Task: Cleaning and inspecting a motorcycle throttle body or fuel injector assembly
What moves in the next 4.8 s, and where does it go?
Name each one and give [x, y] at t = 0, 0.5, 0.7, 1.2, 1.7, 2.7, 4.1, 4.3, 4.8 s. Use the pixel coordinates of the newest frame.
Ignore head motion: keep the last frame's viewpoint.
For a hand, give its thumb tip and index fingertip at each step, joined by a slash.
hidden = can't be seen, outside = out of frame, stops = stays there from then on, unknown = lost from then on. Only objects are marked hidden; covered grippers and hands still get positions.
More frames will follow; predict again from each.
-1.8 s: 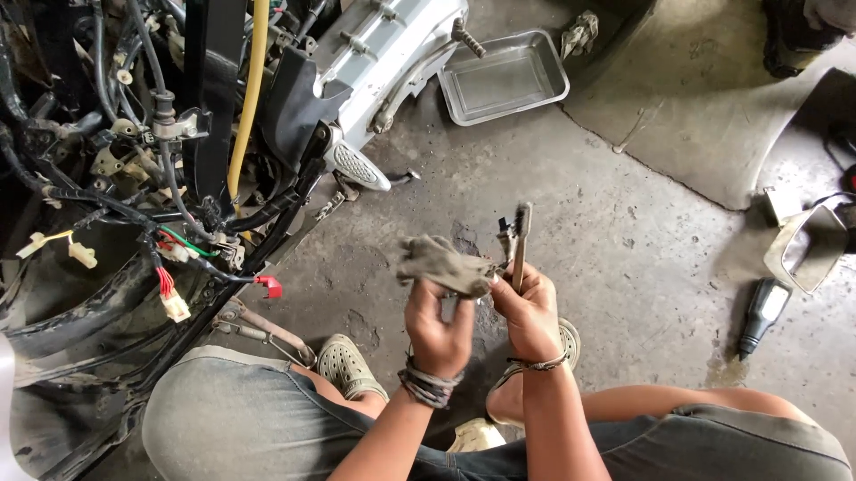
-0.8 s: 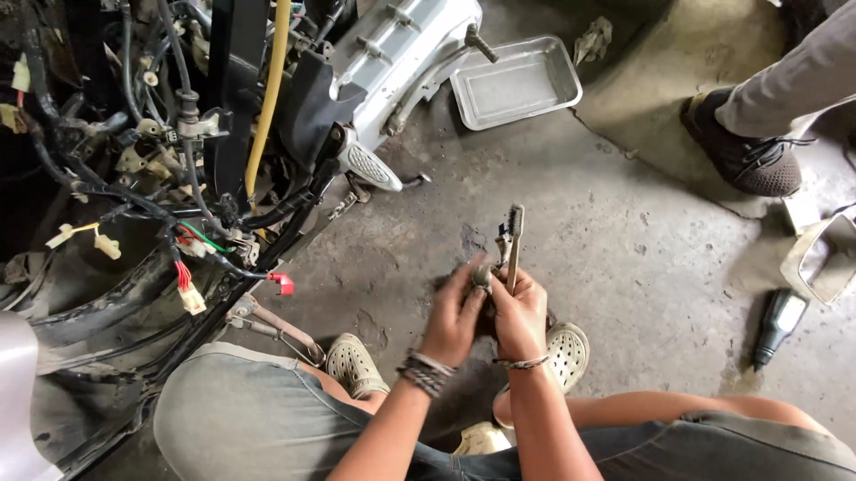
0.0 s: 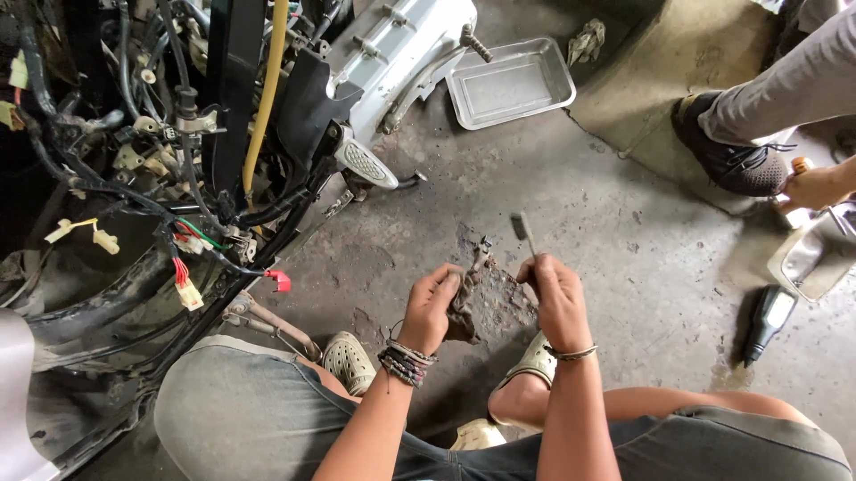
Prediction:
dirty toothbrush: [531, 244] [485, 274] [488, 266] [484, 279] [496, 261] [497, 262] [479, 280] [512, 264] [490, 279]
greasy gray rag: [461, 314] [451, 317] [453, 318] [458, 325] [457, 330] [456, 334] hidden hidden hidden
throttle body assembly with wired connector: [472, 275] [454, 291] [455, 287] [457, 290] [453, 291] [454, 291] [445, 275] [446, 274] [452, 276]
left hand: [449, 279]/[466, 287] [436, 270]/[450, 276] [435, 271]/[448, 286] [440, 269]/[455, 293] [437, 271]/[451, 294] [436, 268]/[446, 294] [471, 287]/[459, 292] [467, 283]/[458, 288] [470, 288]/[466, 296]
right hand: [546, 257]/[517, 277] [490, 276]/[474, 284] [489, 267]/[486, 288] [485, 276]/[489, 304] [501, 265]/[503, 295] [505, 265]/[504, 296] [476, 279]/[502, 311] [517, 274]/[532, 302] [484, 281]/[504, 308]

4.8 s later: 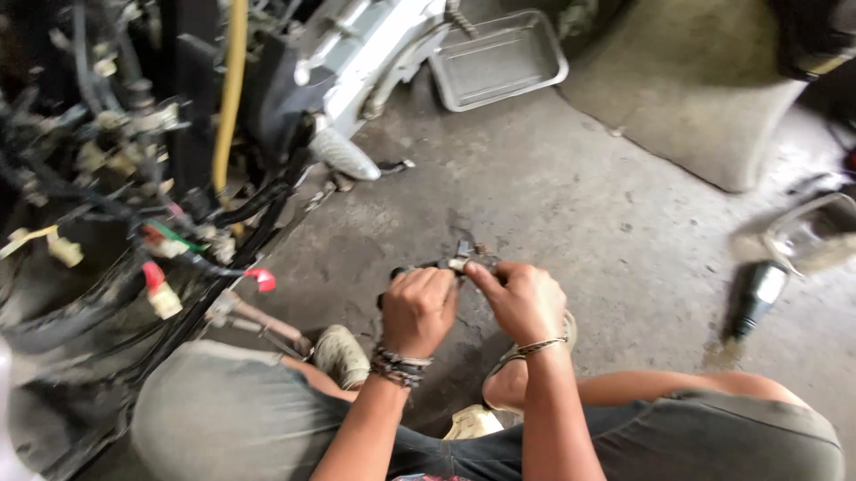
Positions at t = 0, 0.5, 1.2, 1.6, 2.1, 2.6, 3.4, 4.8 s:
dirty toothbrush: [475, 269] [459, 269] [478, 263] [476, 258] [495, 251] [474, 253] [472, 252] [449, 259]
left hand: [454, 280]/[450, 289] [458, 283]/[451, 295] [447, 274]/[441, 279] [458, 278]/[451, 284] [454, 277]/[449, 276] [440, 272]/[447, 274] [440, 262]/[444, 265] [437, 267]/[431, 261]
right hand: [469, 271]/[492, 296] [458, 269]/[477, 297] [473, 262]/[495, 297] [474, 261]/[493, 289] [498, 257]/[514, 289] [478, 257]/[482, 285] [475, 253]/[494, 282] [451, 263]/[464, 292]

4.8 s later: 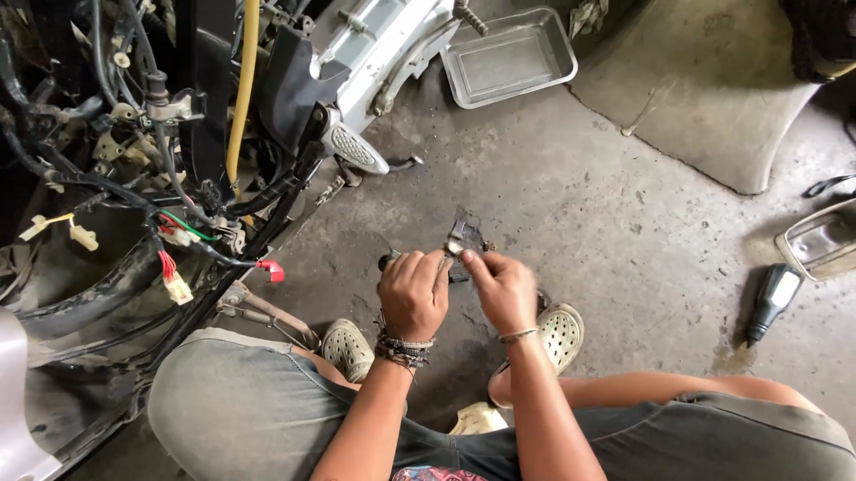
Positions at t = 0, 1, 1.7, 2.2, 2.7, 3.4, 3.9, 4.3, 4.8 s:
dirty toothbrush: [463, 251] [476, 242] [484, 239] [478, 249] [500, 240] [549, 182] [489, 135] [456, 142] [477, 114]
greasy gray rag: hidden hidden [456, 307] [458, 312] [471, 315] [483, 264] [439, 240] [435, 224] [436, 213]
throttle body assembly with wired connector: [441, 262] [445, 262] [451, 264] [457, 268] [474, 263] [489, 223] [439, 192] [434, 179] [435, 153]
left hand: [451, 258]/[445, 252] [431, 253]/[435, 249] [440, 261]/[452, 255] [447, 265]/[461, 258] [464, 266]/[475, 262] [484, 197]/[496, 195] [429, 170]/[449, 170] [430, 169]/[443, 171] [425, 163]/[443, 161]
right hand: [465, 256]/[477, 285] [480, 248]/[482, 275] [486, 244]/[499, 273] [478, 252]/[485, 277] [504, 243]/[513, 272] [551, 180]/[580, 214] [487, 131]/[517, 169] [454, 137]/[482, 162] [466, 109]/[503, 131]

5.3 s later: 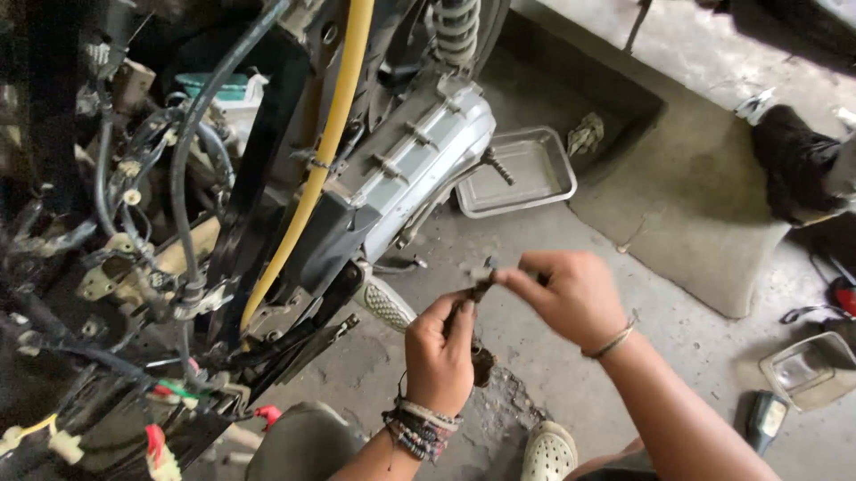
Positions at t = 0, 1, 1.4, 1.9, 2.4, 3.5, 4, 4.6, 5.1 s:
dirty toothbrush: [508, 275] [497, 299] [505, 295] [527, 269] [494, 309] [513, 307] [489, 322] [482, 317] [525, 266]
greasy gray rag: [480, 363] [464, 389] [461, 396] [460, 397] [467, 420] [461, 425] [453, 410] stops
throttle body assembly with wired connector: [471, 310] [459, 341] [455, 345] [451, 352] [460, 358] [462, 358] [452, 350] [447, 347] [444, 343]
left hand: [471, 309]/[483, 301] [448, 330]/[467, 305] [445, 336]/[459, 303] [445, 334]/[437, 279] [463, 345]/[482, 320] [461, 357]/[493, 346] [449, 345]/[474, 315] [451, 344]/[468, 331] [447, 335]/[467, 330]
right hand: [502, 275]/[532, 294] [486, 301]/[510, 317] [492, 299]/[528, 306] [541, 262]/[529, 312] [494, 309]/[484, 327] [509, 309]/[524, 322] [485, 319]/[500, 344] [469, 322]/[519, 331] [515, 269]/[566, 292]

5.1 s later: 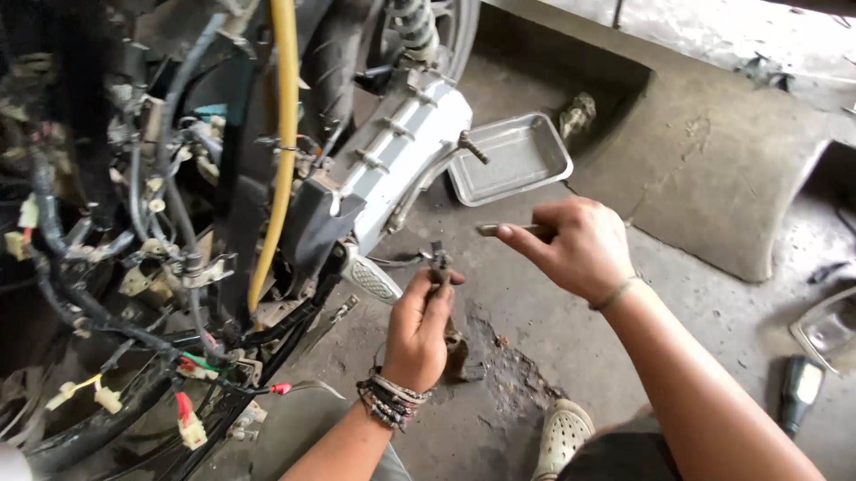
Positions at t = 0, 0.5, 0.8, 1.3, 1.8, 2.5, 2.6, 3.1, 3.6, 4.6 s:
dirty toothbrush: [514, 230] [490, 267] [488, 266] [518, 230] [494, 241] [468, 279] [469, 283] [469, 254] [497, 242] [520, 261]
greasy gray rag: [456, 353] [472, 355] [475, 355] [455, 352] [455, 383] [443, 378] [445, 376] [448, 359] [446, 369] hidden
throttle body assembly with wired connector: [444, 297] [458, 297] [459, 298] [442, 307] [447, 333] [441, 333] [441, 329] [435, 319] [434, 318] [462, 303]
left hand: [445, 290]/[464, 286] [457, 288]/[478, 293] [461, 292]/[477, 294] [438, 292]/[456, 298] [434, 315]/[446, 325] [426, 314]/[435, 325] [426, 308]/[440, 321] [420, 292]/[437, 312] [428, 294]/[441, 315] [454, 295]/[472, 309]
right hand: [504, 233]/[555, 250] [460, 277]/[513, 281] [462, 280]/[512, 280] [496, 234]/[552, 256] [481, 243]/[514, 262] [462, 285]/[483, 301] [447, 297]/[484, 296] [453, 266]/[504, 269] [476, 242]/[530, 254] [507, 263]/[566, 277]

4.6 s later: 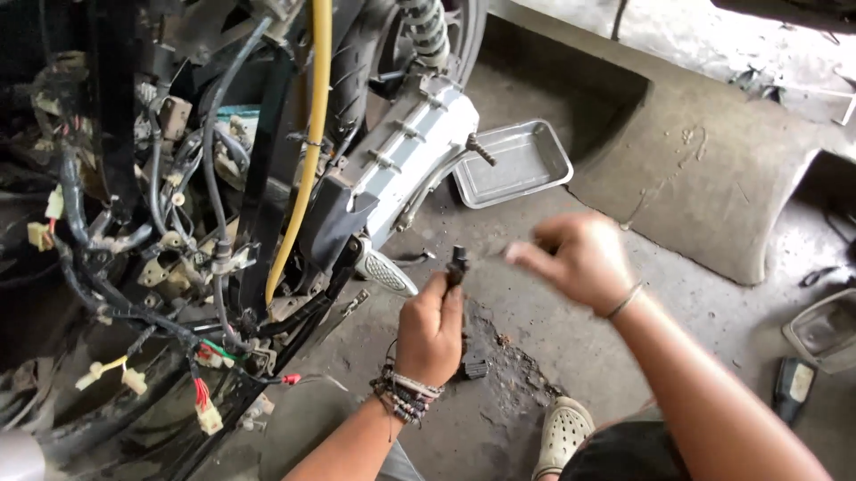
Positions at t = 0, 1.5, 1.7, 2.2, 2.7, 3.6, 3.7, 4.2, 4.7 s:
dirty toothbrush: [515, 250] [538, 222] [501, 249] [495, 274] [495, 248] [490, 264] [490, 267] [489, 251] [482, 266]
throttle body assembly with wired connector: [459, 291] [453, 280] [445, 279] [453, 285] [442, 285] [443, 296] [444, 297] [436, 284] [441, 288]
left hand: [450, 283]/[469, 297] [457, 274]/[465, 279] [447, 270]/[452, 275] [458, 277]/[468, 275] [432, 270]/[448, 271] [434, 282]/[450, 276] [434, 281]/[452, 280] [429, 277]/[445, 276] [435, 275]/[448, 273]
right hand: [502, 252]/[559, 265] [530, 225]/[575, 256] [491, 254]/[544, 262] [475, 281]/[541, 282] [482, 248]/[542, 266] [488, 263]/[537, 286] [491, 265]/[536, 295] [478, 255]/[536, 267] [464, 272]/[516, 276]

